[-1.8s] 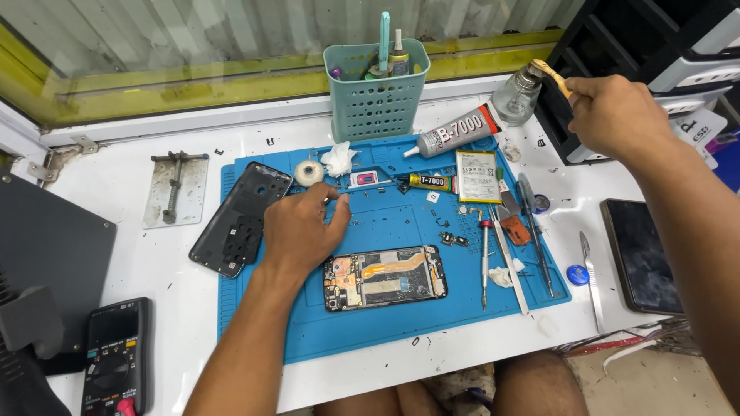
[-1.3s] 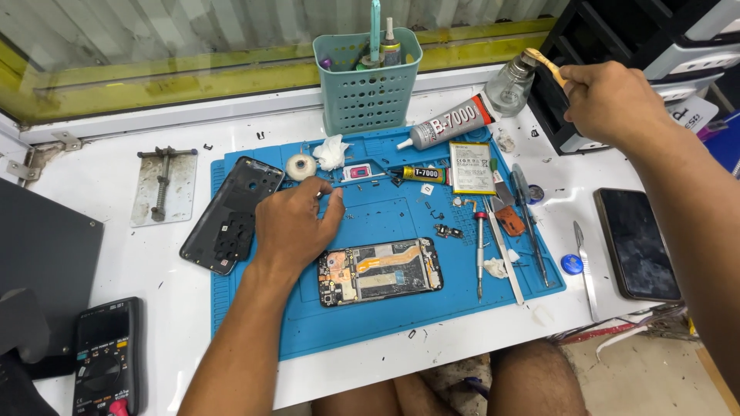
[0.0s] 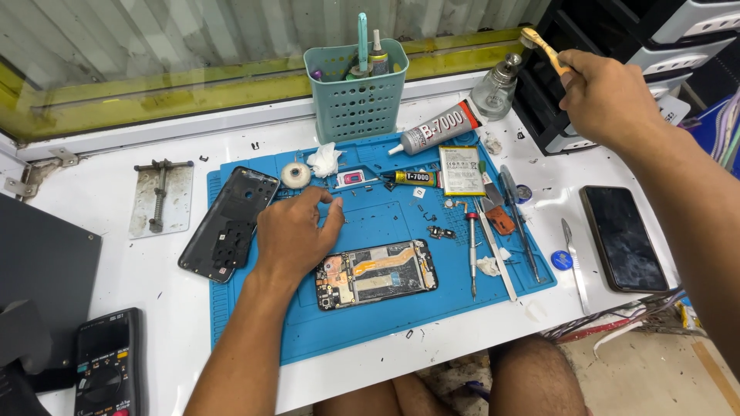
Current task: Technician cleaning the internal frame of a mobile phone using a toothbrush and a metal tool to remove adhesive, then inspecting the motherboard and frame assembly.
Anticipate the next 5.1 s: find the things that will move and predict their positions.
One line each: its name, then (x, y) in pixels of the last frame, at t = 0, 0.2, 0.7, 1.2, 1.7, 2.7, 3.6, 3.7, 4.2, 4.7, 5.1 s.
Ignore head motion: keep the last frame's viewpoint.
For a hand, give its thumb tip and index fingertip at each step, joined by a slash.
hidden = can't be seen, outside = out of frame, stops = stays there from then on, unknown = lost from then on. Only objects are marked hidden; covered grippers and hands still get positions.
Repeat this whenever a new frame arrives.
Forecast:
yellow-orange toothbrush: (555, 60) (549, 67) (540, 77) (548, 71) (548, 73) (428, 268) (394, 292) (395, 287) (395, 294) (396, 284) (391, 278)
left hand: (337, 202)/(329, 203) (337, 201)/(329, 202) (339, 202)/(330, 202) (338, 202)/(330, 203) (338, 202)/(330, 202) (334, 260)/(312, 261) (356, 267)/(335, 251) (355, 267)/(334, 250) (329, 266)/(309, 264) stops
right hand: (568, 74)/(560, 57) (564, 77)/(554, 65) (562, 88)/(541, 102) (561, 82)/(552, 70) (560, 88)/(553, 73) (458, 296)/(448, 266) (433, 310)/(420, 292) (433, 303)/(420, 290) (440, 308)/(422, 296) (436, 299)/(417, 283) (432, 291)/(417, 288)

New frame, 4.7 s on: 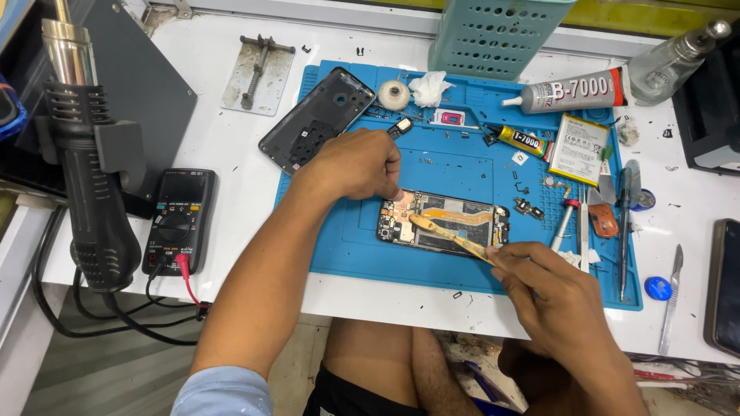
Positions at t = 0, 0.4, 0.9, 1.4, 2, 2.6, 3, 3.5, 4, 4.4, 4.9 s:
yellow-orange toothbrush: (465, 243) (462, 235) (460, 256) (458, 229) (454, 241) (454, 241) (459, 234) (458, 234) (463, 235) (463, 233) (464, 239)
right hand: (502, 273)/(489, 250) (500, 264)/(486, 254) (505, 291)/(484, 266) (489, 261)/(478, 242) (485, 272)/(472, 252) (485, 271)/(474, 250) (485, 268)/(478, 243) (483, 268)/(476, 244) (489, 269)/(480, 261) (485, 259)/(476, 239) (485, 265)/(479, 243)

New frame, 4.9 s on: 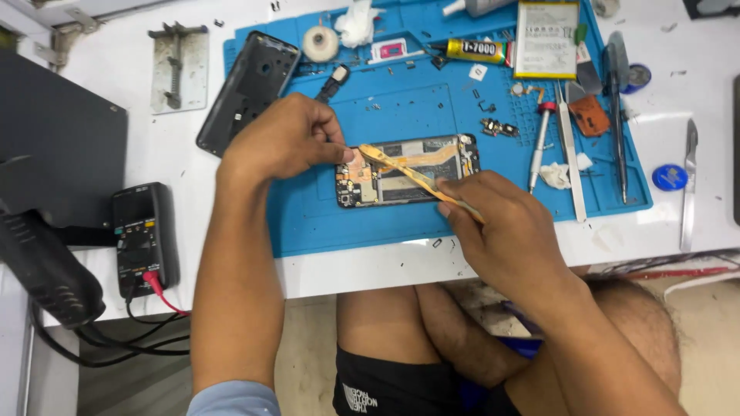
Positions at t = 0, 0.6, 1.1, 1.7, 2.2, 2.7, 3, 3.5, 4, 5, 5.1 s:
yellow-orange toothbrush: (421, 183) (416, 174) (412, 175) (420, 170) (427, 170) (423, 170) (428, 168) (423, 165) (426, 173) (413, 187) (412, 184)
right hand: (449, 204)/(440, 182) (454, 199)/(441, 185) (457, 196)/(442, 186) (459, 193)/(444, 176) (463, 194)/(450, 175) (460, 193)/(446, 175) (464, 192)/(452, 177) (463, 192)/(450, 175) (478, 195)/(452, 179) (450, 210)/(433, 190) (446, 208)/(434, 188)

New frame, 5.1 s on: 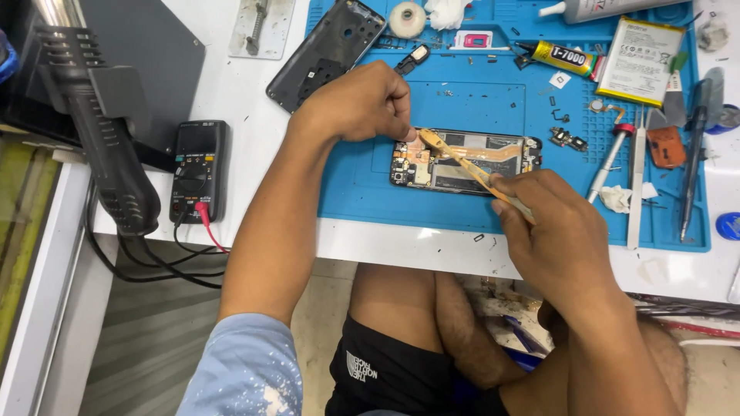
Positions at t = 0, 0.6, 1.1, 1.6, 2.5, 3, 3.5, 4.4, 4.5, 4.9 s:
yellow-orange toothbrush: (474, 173) (482, 162) (480, 200) (476, 166) (481, 185) (485, 200) (475, 166) (460, 168) (447, 172) (453, 158)
left hand: (412, 140)/(398, 134) (416, 139)/(401, 134) (414, 139)/(397, 133) (399, 135)/(408, 129) (415, 140)/(396, 134) (415, 140)/(397, 133) (413, 114)/(384, 122) (418, 95)/(401, 130) stops
right hand: (503, 204)/(495, 183) (523, 191)/(506, 172) (523, 227)/(502, 209) (510, 196)/(495, 190) (520, 217)/(503, 198) (521, 231)/(505, 209) (510, 203)/(496, 180) (492, 202)/(482, 183) (487, 205)/(467, 184) (495, 190)/(475, 173)

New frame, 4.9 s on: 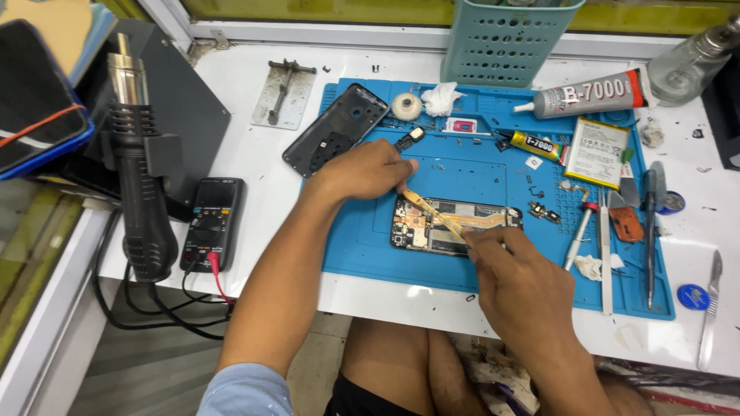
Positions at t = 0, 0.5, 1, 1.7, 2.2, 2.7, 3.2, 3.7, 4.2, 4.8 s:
yellow-orange toothbrush: (446, 223) (499, 226) (480, 231) (479, 231) (479, 232) (480, 230) (483, 232) (480, 229) (475, 229) (469, 244)
left hand: (417, 163)/(398, 196) (428, 190)/(399, 193) (431, 204)/(411, 199) (431, 203)/(410, 201) (431, 203)/(410, 199) (431, 204)/(410, 198) (426, 203)/(404, 198) (417, 205)/(407, 204) (418, 205)/(405, 201) (409, 200)/(405, 202)
right hand: (483, 253)/(466, 237) (519, 259)/(518, 228) (500, 260)/(498, 233) (499, 260)/(497, 236) (498, 259)/(495, 235) (498, 258)/(499, 237) (502, 259)/(499, 234) (511, 256)/(503, 232) (501, 260)/(496, 235) (495, 271)/(491, 247)

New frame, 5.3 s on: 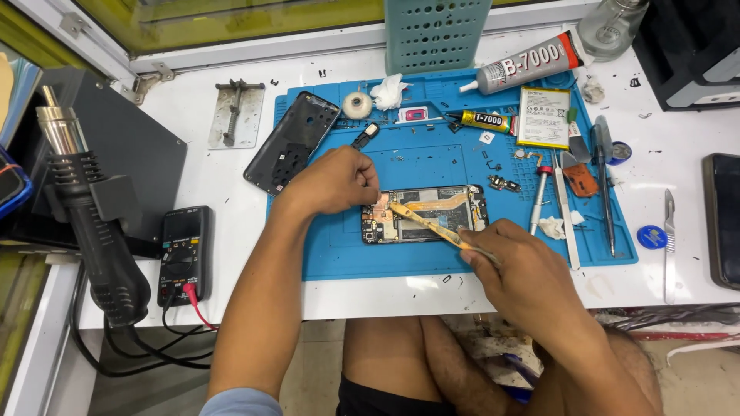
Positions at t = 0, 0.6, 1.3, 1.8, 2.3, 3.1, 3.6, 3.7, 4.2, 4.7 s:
yellow-orange toothbrush: (441, 231) (440, 224) (464, 237) (471, 227) (444, 217) (437, 243) (428, 224) (433, 230) (441, 251) (430, 221)
left hand: (379, 194)/(374, 193) (375, 195)/(375, 192) (387, 204)/(374, 196) (405, 208)/(385, 194) (382, 183)/(366, 180) (377, 190)/(367, 190) stops
right hand: (473, 248)/(459, 234) (468, 244)/(460, 233) (494, 260)/(484, 237) (496, 255)/(491, 227) (473, 244)/(468, 225) (473, 269)/(458, 248) (458, 253)/(448, 229) (463, 261)/(454, 235) (479, 277)/(463, 256) (463, 249)/(452, 230)

